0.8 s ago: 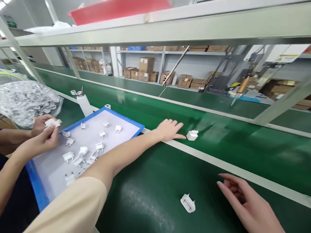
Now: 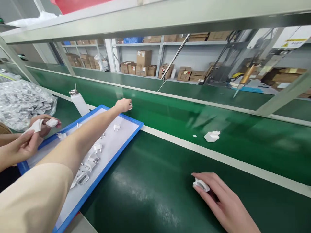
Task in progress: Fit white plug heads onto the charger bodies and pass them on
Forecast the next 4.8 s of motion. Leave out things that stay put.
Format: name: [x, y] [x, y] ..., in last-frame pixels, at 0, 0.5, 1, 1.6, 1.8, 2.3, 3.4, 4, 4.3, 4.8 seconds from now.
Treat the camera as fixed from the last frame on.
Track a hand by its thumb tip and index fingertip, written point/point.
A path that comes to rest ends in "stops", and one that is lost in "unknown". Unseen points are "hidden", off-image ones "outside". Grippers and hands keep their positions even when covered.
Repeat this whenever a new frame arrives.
white two-pin plug head: [201, 184] [260, 182] [242, 176] [237, 178] [236, 181] [243, 182] [236, 185] [234, 185] [232, 185] [231, 185]
white charger body: [130, 106] [226, 176] [229, 183] [225, 185] [226, 184] [232, 184] [227, 184] [225, 184] stops
left hand: [133, 108]/[130, 104] [239, 191]/[220, 173] [237, 198]/[220, 182] [237, 196]/[220, 175] [241, 203]/[226, 180] [238, 196]/[220, 182] [236, 199]/[221, 181] [234, 198]/[220, 181] stops
right hand: [196, 185]/[191, 175] [267, 178]/[256, 172] [243, 183]/[237, 172] [233, 182]/[240, 170] [230, 184]/[231, 173] [238, 179]/[243, 185] [237, 186]/[236, 188] [239, 189]/[237, 188] [233, 188]/[235, 189] [232, 188]/[231, 189]

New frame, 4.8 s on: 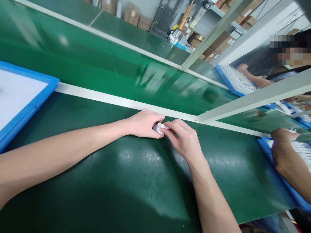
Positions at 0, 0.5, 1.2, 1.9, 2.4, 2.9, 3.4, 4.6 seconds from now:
white two-pin plug head: [162, 127] [160, 126] [167, 124] [171, 109] [171, 110] [172, 120] [168, 123] [171, 125]
white charger body: [157, 128] [156, 127] [165, 132] [166, 120] [167, 122] [166, 125] [163, 130] [162, 126]
left hand: [162, 134]/[156, 126] [162, 135]/[155, 126] [168, 134]/[161, 130] [169, 125]/[163, 117] [173, 124]/[163, 120] [169, 133]/[167, 124] [171, 134]/[156, 129] [169, 133]/[166, 126]
right hand: [163, 129]/[162, 129] [161, 128]/[161, 131] [162, 141]/[165, 121] [161, 122]/[168, 108] [160, 126]/[167, 113] [180, 122]/[176, 119] [171, 121]/[169, 127] [170, 126]/[172, 126]

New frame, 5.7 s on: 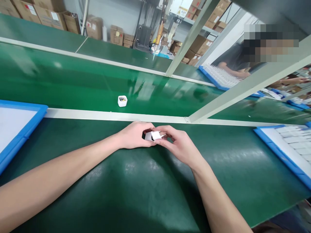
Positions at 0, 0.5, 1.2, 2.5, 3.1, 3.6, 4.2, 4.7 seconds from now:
white two-pin plug head: [157, 135] [157, 136] [155, 135] [153, 134] [159, 134] [152, 112] [158, 136] [166, 135]
white charger body: [149, 137] [149, 137] [149, 137] [148, 133] [152, 135] [148, 114] [154, 139] [155, 138]
white charger body: [122, 101] [122, 101] [122, 101] [122, 101] [175, 105] [165, 131] [154, 153] [154, 153]
left hand: [158, 144]/[155, 137] [158, 145]/[153, 137] [156, 144]/[152, 138] [154, 145]/[152, 137] [160, 142]/[164, 133] [156, 120]/[153, 111] [157, 144]/[159, 131] [157, 143]/[156, 135]
right hand: [154, 140]/[153, 132] [155, 138]/[155, 136] [154, 137]/[155, 137] [150, 139]/[158, 139] [176, 96]/[179, 97] [161, 132]/[159, 124] [157, 138]/[157, 136] [164, 134]/[169, 133]

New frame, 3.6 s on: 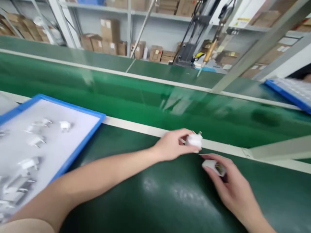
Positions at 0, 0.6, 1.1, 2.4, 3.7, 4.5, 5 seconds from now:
white two-pin plug head: [197, 139] [206, 172] [216, 174] [202, 191] [202, 192] [199, 161] [172, 121]
white charger body: [191, 140] [196, 173] [198, 172] [201, 173] stops
white charger body: [214, 168] [196, 192] [196, 192] [194, 191] [194, 189] [199, 173] [168, 123]
left hand: [202, 151]/[197, 138] [201, 181]/[203, 164] [201, 180]/[199, 168] [197, 206]/[196, 191] [198, 203]/[197, 191] [205, 176]/[206, 163] [168, 126]/[166, 117]
right hand: [206, 166]/[204, 155] [201, 172]/[202, 170] [213, 171]/[219, 172] [202, 195]/[209, 198] [204, 195]/[207, 200] [233, 175]/[229, 173] [214, 172]/[212, 169]

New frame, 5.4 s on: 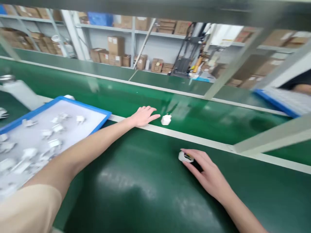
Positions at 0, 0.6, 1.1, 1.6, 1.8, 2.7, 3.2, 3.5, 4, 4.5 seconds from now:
white charger body: [185, 157] [179, 161] [177, 164] [177, 164] [180, 162] [183, 162] [184, 165] [182, 165] stops
white two-pin plug head: [81, 119] [124, 134] [186, 155] [209, 163] [204, 161] [198, 158] [190, 161] [188, 163] stops
right hand: [186, 163]/[182, 152] [177, 168]/[175, 152] [187, 171]/[191, 159] [207, 163]/[209, 160] [205, 162]/[204, 158] [197, 159]/[199, 154] [192, 164]/[191, 159] [188, 165]/[186, 161] [187, 164]/[185, 161] [186, 165]/[185, 162]

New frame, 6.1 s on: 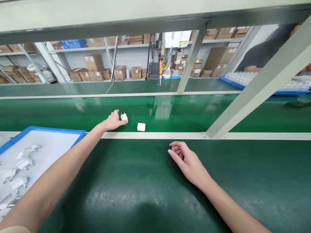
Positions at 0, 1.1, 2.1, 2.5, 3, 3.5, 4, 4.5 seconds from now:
white charger body: [124, 118] [159, 119] [159, 119] [159, 119] [169, 118] [170, 124] stops
white two-pin plug head: [124, 116] [160, 116] [160, 116] [160, 116] [171, 115] [172, 121] stops
white charger body: [141, 127] [141, 127] [141, 127] [141, 127] [141, 127] [141, 127] [146, 168] hidden
white two-pin plug head: hidden hidden hidden hidden hidden hidden [132, 144] [172, 147]
left hand: [127, 121]/[123, 113] [132, 182]/[143, 185] unknown
right hand: [170, 149]/[170, 147] [166, 151]/[170, 145] [168, 135]/[170, 125] [165, 126]/[169, 118] [174, 125]/[177, 119] [168, 138]/[174, 127] [139, 175]/[139, 166] [166, 151]/[174, 145]

